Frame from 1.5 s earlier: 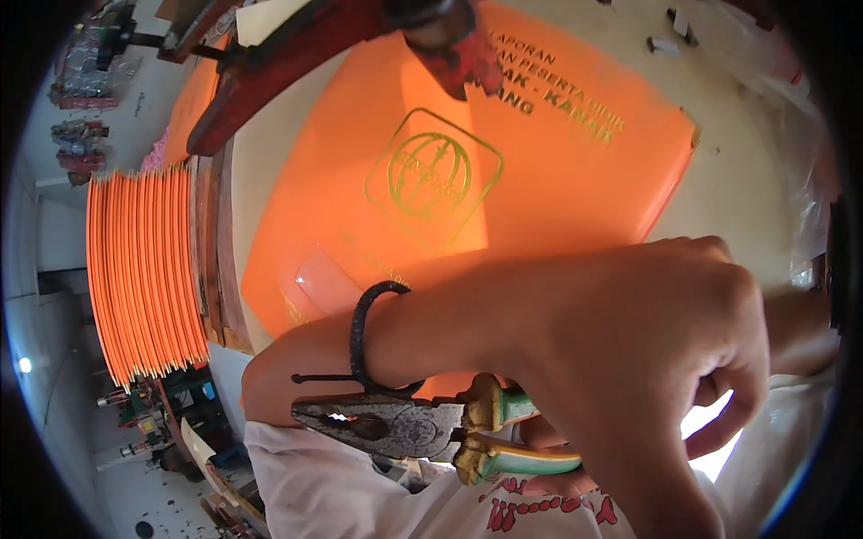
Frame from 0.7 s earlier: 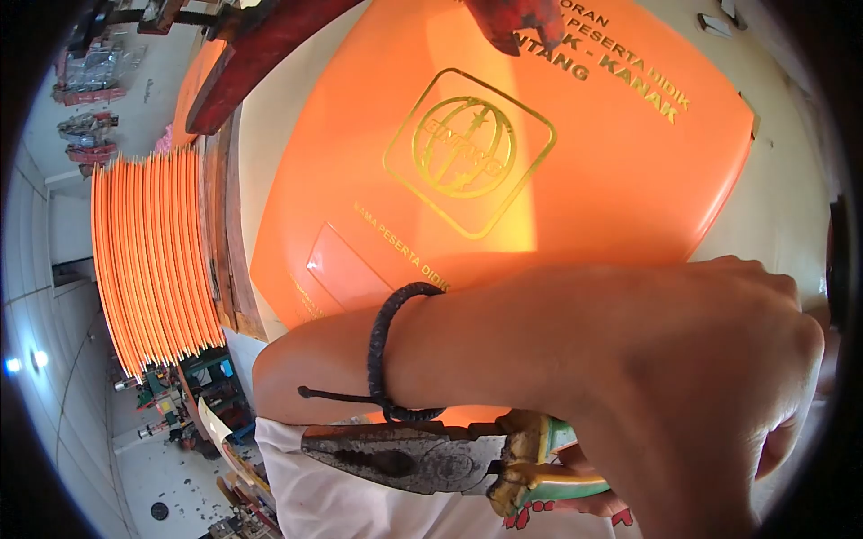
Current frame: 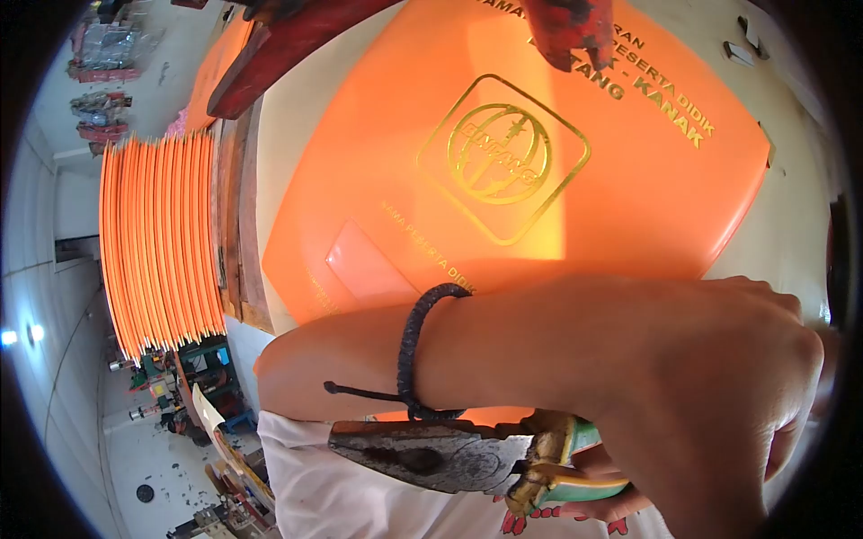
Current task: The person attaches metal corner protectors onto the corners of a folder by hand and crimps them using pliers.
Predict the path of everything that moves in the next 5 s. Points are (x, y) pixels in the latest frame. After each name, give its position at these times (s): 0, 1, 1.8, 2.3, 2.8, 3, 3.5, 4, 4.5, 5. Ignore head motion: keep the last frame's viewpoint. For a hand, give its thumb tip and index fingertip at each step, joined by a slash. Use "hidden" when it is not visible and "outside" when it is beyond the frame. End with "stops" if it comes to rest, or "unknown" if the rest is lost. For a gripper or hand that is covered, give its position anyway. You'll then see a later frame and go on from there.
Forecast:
orange folder with gold lettering: (475, 209) (475, 209) (475, 209) (475, 209) (475, 209) (475, 209) (475, 209) (456, 233) (461, 251) (415, 304)
pliers with green and yellow handles: (506, 461) (506, 448) (506, 448) (514, 453) (517, 471) (524, 478) (563, 447) (619, 359) (715, 374) (489, 467)
left hand: (686, 515)/(615, 458) (759, 220)/(789, 136) (767, 212)/(787, 138) (765, 214)/(777, 126) (768, 212)/(783, 132) (771, 205)/(777, 126) (454, 443)/(447, 372) (426, 457)/(399, 427) (468, 482)/(425, 456) (481, 509)/(426, 499)
right hand: (526, 476)/(554, 428) (603, 505)/(650, 447) (601, 496)/(644, 440) (594, 505)/(643, 444) (600, 510)/(639, 446) (597, 512)/(636, 453) (593, 508)/(590, 489) (603, 455)/(636, 428) (631, 461)/(662, 440) (480, 516)/(522, 501)

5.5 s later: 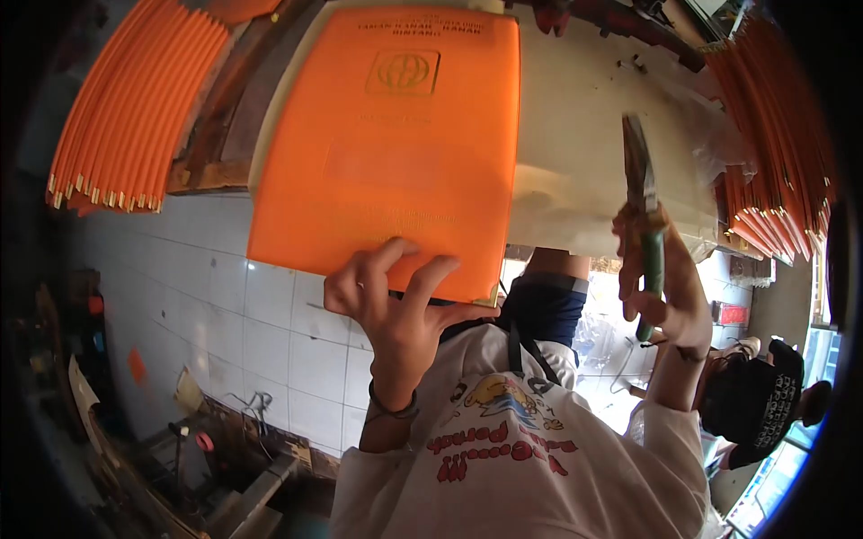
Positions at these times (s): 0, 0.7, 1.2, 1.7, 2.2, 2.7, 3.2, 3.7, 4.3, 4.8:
pliers with green and yellow handles: (645, 218) (591, 300) (609, 291) (649, 274) (613, 267) (600, 260) (591, 279) (586, 290) (575, 316) (574, 309)
left hand: (498, 307)/(448, 266) (468, 328)/(455, 295) (445, 355)/(445, 298) (465, 294)/(438, 251) (468, 297)/(434, 255) (459, 298)/(418, 253) (460, 299)/(420, 253) (473, 307)/(426, 251) (482, 308)/(423, 249) (477, 306)/(431, 254)
right hand: (633, 299)/(620, 257) (611, 345)/(587, 322) (622, 338)/(613, 334) (642, 337)/(620, 317) (637, 331)/(623, 329) (624, 323)/(616, 326) (614, 314)/(596, 297) (619, 334)/(579, 295) (608, 345)/(577, 318) (615, 330)/(584, 314)

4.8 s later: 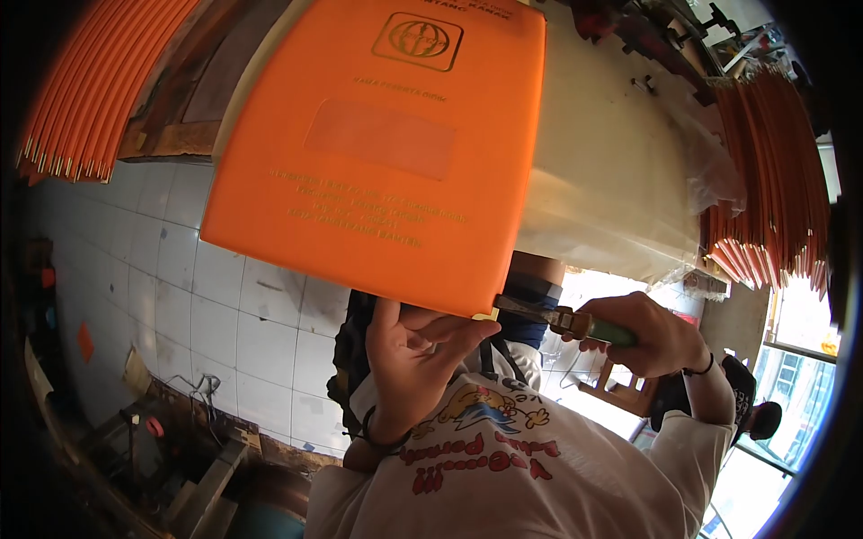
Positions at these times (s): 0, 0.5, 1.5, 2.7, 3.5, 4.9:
orange folder with gold lettering: (387, 121) (394, 101) (409, 85) (362, 110) (345, 80) (380, 93)
pliers with green and yellow handles: (569, 323) (568, 315) (671, 151) (663, 147) stops
left hand: (483, 322)/(435, 260) (483, 321)/(435, 262) (454, 306)/(432, 267) (309, 305)/(289, 257) (196, 282)/(183, 247) (131, 258)/(176, 196)
right hand: (607, 346)/(578, 329) (599, 335)/(587, 310) (666, 186)/(683, 162) (586, 128)/(599, 100) (544, 102)/(543, 86) (561, 204)/(573, 171)

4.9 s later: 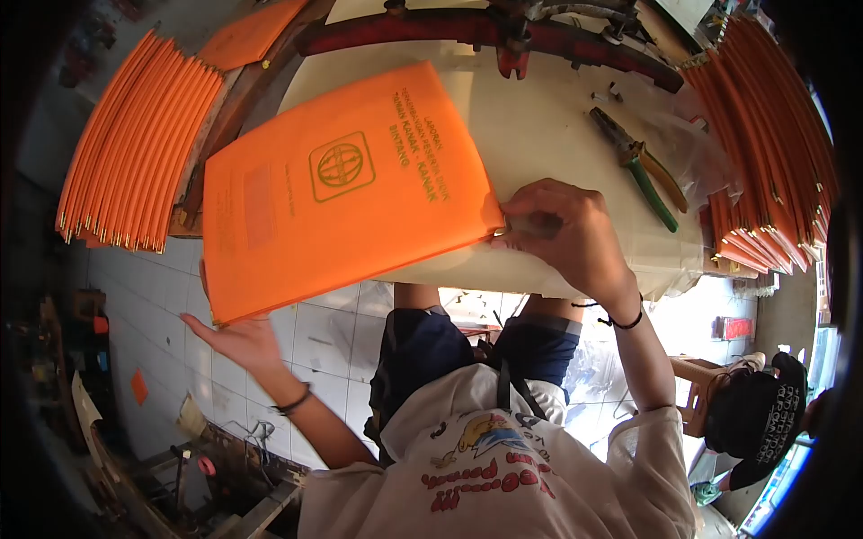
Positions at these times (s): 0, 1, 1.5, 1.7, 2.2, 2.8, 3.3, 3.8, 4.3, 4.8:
orange folder with gold lettering: (334, 186) (324, 195) (314, 187) (318, 185) (321, 184) (326, 186) (333, 185) (328, 188) (317, 199) (320, 205)
left hand: (184, 309)/(215, 267) (435, 292)/(452, 248) (429, 228)/(485, 217) (434, 212)/(489, 214) (442, 221)/(484, 233) (444, 225)/(483, 268) (445, 227)/(480, 262) (440, 231)/(478, 257) (421, 256)/(463, 273) (419, 262)/(458, 256)
right hand: (507, 244)/(514, 210) (503, 236)/(514, 212) (514, 221)/(518, 204) (517, 224)/(517, 205) (521, 236)/(506, 215) (505, 232)/(510, 207) (501, 247)/(513, 203) (502, 243)/(514, 220) (487, 273)/(500, 246) (481, 283)/(494, 258)

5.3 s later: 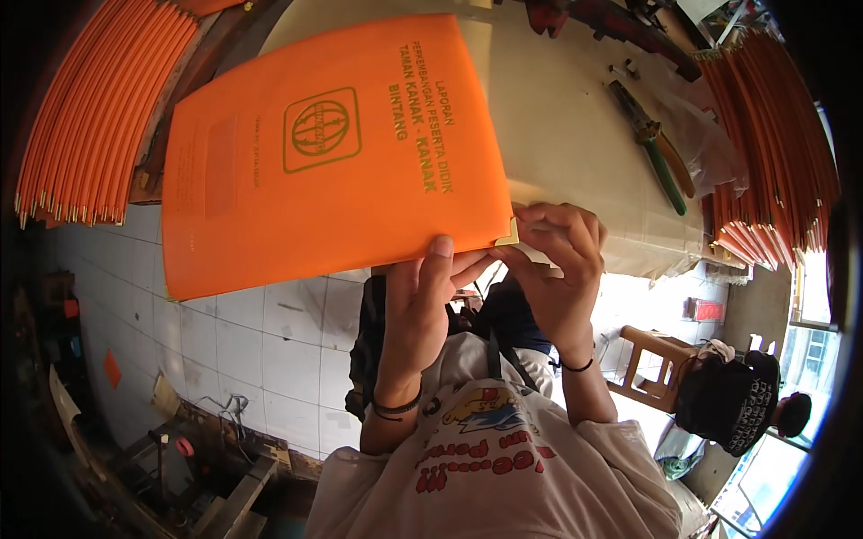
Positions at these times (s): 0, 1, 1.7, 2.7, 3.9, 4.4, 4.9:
orange folder with gold lettering: (310, 151) (324, 159) (331, 155) (323, 155) (333, 172) (329, 181) (324, 178)
pliers with green and yellow handles: (649, 132) (649, 132) (649, 132) (652, 136) (518, 368) (519, 350) (508, 340)
left hand: (443, 234)/(466, 211) (424, 248)/(460, 223) (418, 248)/(457, 235) (422, 241)/(469, 226) (429, 236)/(480, 217) (430, 236)/(470, 211) (430, 236)/(475, 218)
right hand: (499, 251)/(512, 225) (498, 272)/(516, 241) (495, 271)/(513, 240) (655, 179)/(669, 158) (511, 390)/(510, 390) (501, 387)/(489, 366) (486, 372)/(480, 359)

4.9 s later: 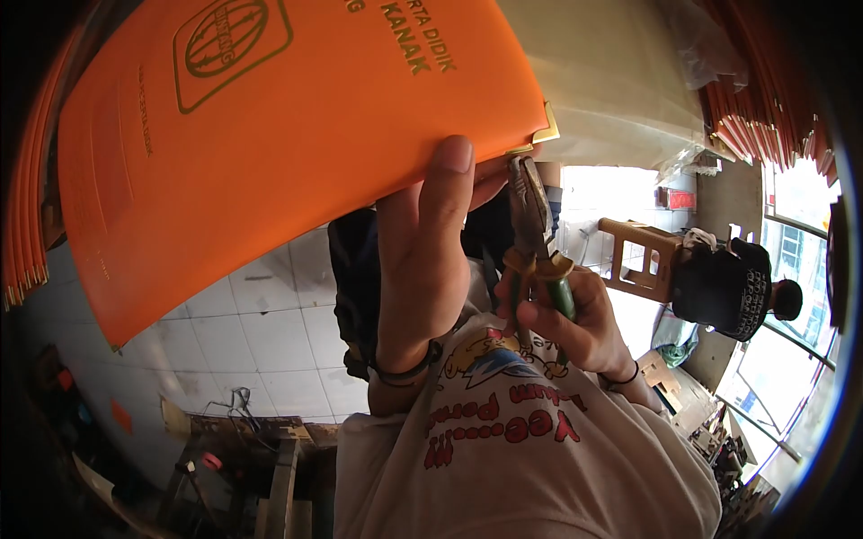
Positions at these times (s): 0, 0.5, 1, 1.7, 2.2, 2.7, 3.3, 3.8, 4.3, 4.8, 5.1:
orange folder with gold lettering: (243, 94) (241, 94) (240, 94) (243, 93) (241, 92) (242, 91) (234, 82) (234, 82) (232, 76) (237, 57) (233, 57)
pliers with green and yellow handles: (537, 261) (529, 252) (534, 252) (537, 249) (535, 246) (531, 247) (538, 247) (534, 246) (546, 246) stops
left hand: (435, 135)/(479, 108) (444, 127)/(479, 105) (452, 129)/(480, 110) (449, 129)/(484, 106) (452, 132)/(474, 109) (457, 136)/(475, 110) (455, 131)/(488, 107) (450, 131)/(487, 108) (450, 134)/(482, 114) (464, 129)/(492, 104) (461, 129)/(488, 100)
right hand: (526, 309)/(510, 292) (513, 295)/(505, 287) (526, 280)/(517, 298) (524, 288)/(511, 273) (516, 284)/(508, 280) (514, 296)/(496, 275) (517, 295)/(503, 277) (508, 278)/(508, 273) (523, 289)/(516, 253) (519, 308)/(505, 253) (517, 308)/(503, 260)

